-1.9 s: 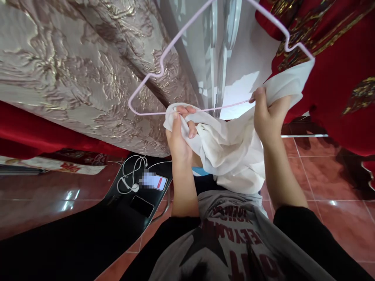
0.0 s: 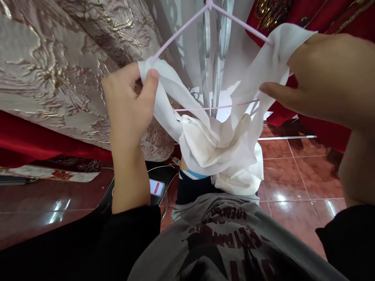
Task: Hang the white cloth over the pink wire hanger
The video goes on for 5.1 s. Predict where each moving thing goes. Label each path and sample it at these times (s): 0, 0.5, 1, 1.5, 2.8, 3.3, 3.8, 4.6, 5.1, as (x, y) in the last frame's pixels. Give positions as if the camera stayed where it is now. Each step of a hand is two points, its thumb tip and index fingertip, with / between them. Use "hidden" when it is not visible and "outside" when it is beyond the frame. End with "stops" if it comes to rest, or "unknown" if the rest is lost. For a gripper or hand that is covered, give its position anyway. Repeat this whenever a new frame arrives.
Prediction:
white cloth: (221, 147) (221, 140) (219, 144) (222, 149) (227, 147) (227, 148) (234, 144) (214, 146) (216, 147)
pink wire hanger: (211, 66) (214, 62) (219, 70) (222, 69) (218, 68) (218, 68) (218, 68) (228, 69) (229, 67)
left hand: (154, 76)/(159, 88) (170, 87)/(159, 73) (190, 119)/(186, 118) (162, 106)/(166, 105) (176, 114)/(181, 121) (175, 115)/(179, 121) (174, 114)/(178, 121) (141, 111)/(147, 111) (169, 87)/(164, 102)
right hand: outside/(332, 37) (218, 108)/(213, 94) (217, 112)/(217, 113) (220, 108)/(224, 113) (271, 99)/(273, 112) (276, 86)/(285, 99) (352, 71)/(337, 70) (237, 109)/(233, 114) (238, 109)/(232, 115)

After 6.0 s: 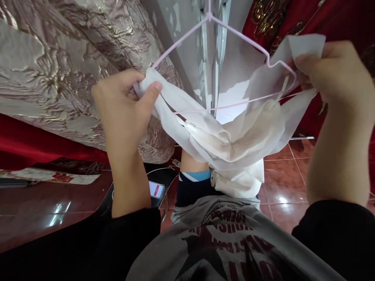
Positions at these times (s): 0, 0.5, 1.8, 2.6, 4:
white cloth: (227, 142) (218, 143) (217, 148) (218, 151) (231, 145)
pink wire hanger: (212, 69) (211, 69) (218, 74) (207, 73) (214, 74)
left hand: (160, 92)/(151, 89) (159, 82)/(153, 89) (179, 122)/(176, 126) (159, 118)/(167, 117) (163, 118)/(173, 126)
right hand: (298, 66)/(288, 74) (243, 122)/(247, 107) (218, 115)/(215, 115) (217, 125)/(209, 115) (324, 22)/(291, 35)

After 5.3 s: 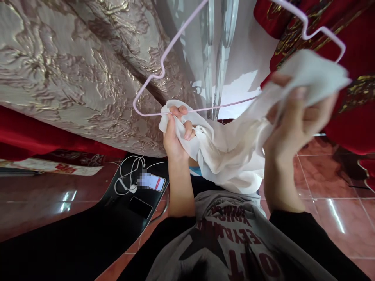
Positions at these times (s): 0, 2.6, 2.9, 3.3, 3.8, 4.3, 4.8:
white cloth: (234, 148) (221, 141) (225, 145) (224, 147) (223, 145) (231, 141) (231, 145)
pink wire hanger: (234, 59) (220, 53) (225, 57) (228, 58) (223, 57) (215, 57) (215, 57)
left hand: (172, 109)/(178, 116) (155, 64)/(152, 69) (187, 117)/(178, 114) (184, 114)/(180, 116) (134, 106)/(138, 97) (170, 102)/(180, 115) (172, 107)/(184, 115)
right hand: (301, 92)/(293, 85) (218, 106)/(211, 98) (218, 110)/(213, 107) (217, 106)/(216, 108) (215, 106)/(213, 108) (250, 100)/(244, 98) (288, 97)/(281, 109)

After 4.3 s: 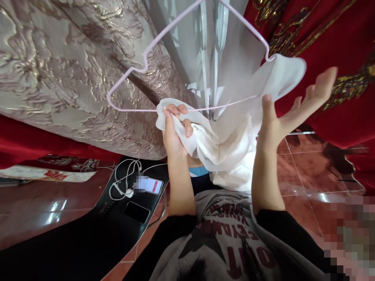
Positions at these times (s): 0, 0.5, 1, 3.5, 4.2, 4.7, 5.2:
white cloth: (226, 140) (225, 144) (234, 140) (225, 136) (216, 139) (216, 140) (214, 143)
pink wire hanger: (210, 61) (210, 61) (210, 61) (218, 56) (215, 53) (222, 63) (221, 63)
right hand: (241, 102)/(236, 99) (275, 98)/(270, 109) (360, 42)/(342, 45) (289, 48)/(268, 43) (217, 111)/(208, 95) (210, 113)/(212, 112) (209, 112)/(212, 113)

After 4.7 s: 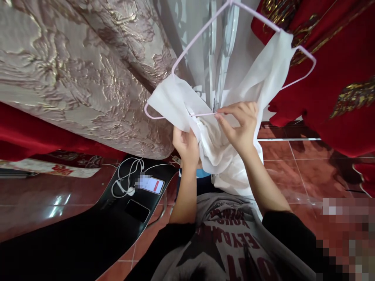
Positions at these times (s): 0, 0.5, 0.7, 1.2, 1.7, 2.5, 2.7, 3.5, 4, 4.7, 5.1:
white cloth: (220, 142) (219, 145) (220, 142) (219, 150) (229, 143) (235, 145) (223, 146) (217, 146) (228, 143) (223, 140) (218, 140)
pink wire hanger: (230, 66) (229, 66) (231, 66) (222, 67) (219, 65) (219, 65) (224, 67) (232, 65) (218, 59) (220, 58) (227, 60)
left hand: (195, 126)/(191, 118) (190, 114)/(191, 115) (149, 75)/(169, 75) (155, 113)/(168, 110) (165, 108)/(177, 118) (165, 109)/(176, 118) (174, 111)/(183, 118) unknown
right hand: (215, 115)/(217, 114) (214, 114)/(218, 115) (216, 113)/(219, 115) (216, 116)/(211, 113) (255, 96)/(263, 94) outside/(351, 78) (252, 97)/(247, 107) (242, 108)/(244, 118) unknown

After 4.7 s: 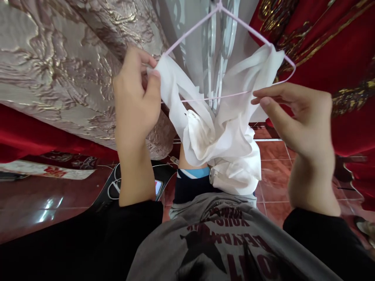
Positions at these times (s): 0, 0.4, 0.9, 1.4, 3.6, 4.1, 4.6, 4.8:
white cloth: (221, 140) (217, 141) (221, 145) (223, 144) (221, 148) (209, 144) (220, 148) (224, 145)
pink wire hanger: (220, 61) (226, 63) (230, 69) (229, 68) (222, 71) (233, 69) (226, 63) (222, 62)
left hand: (158, 81)/(158, 66) (157, 97)/(142, 85) (188, 123)/(192, 119) (157, 85)/(164, 87) (183, 112)/(185, 114) (134, 81)/(137, 86) (162, 61)/(162, 83) (159, 62)/(160, 75)
right hand: (262, 102)/(251, 97) (221, 110)/(218, 108) (217, 113)/(219, 113) (217, 114)/(219, 114) (247, 101)/(245, 102) (232, 103)/(239, 112) (271, 102)/(261, 99) (291, 89)/(289, 90)

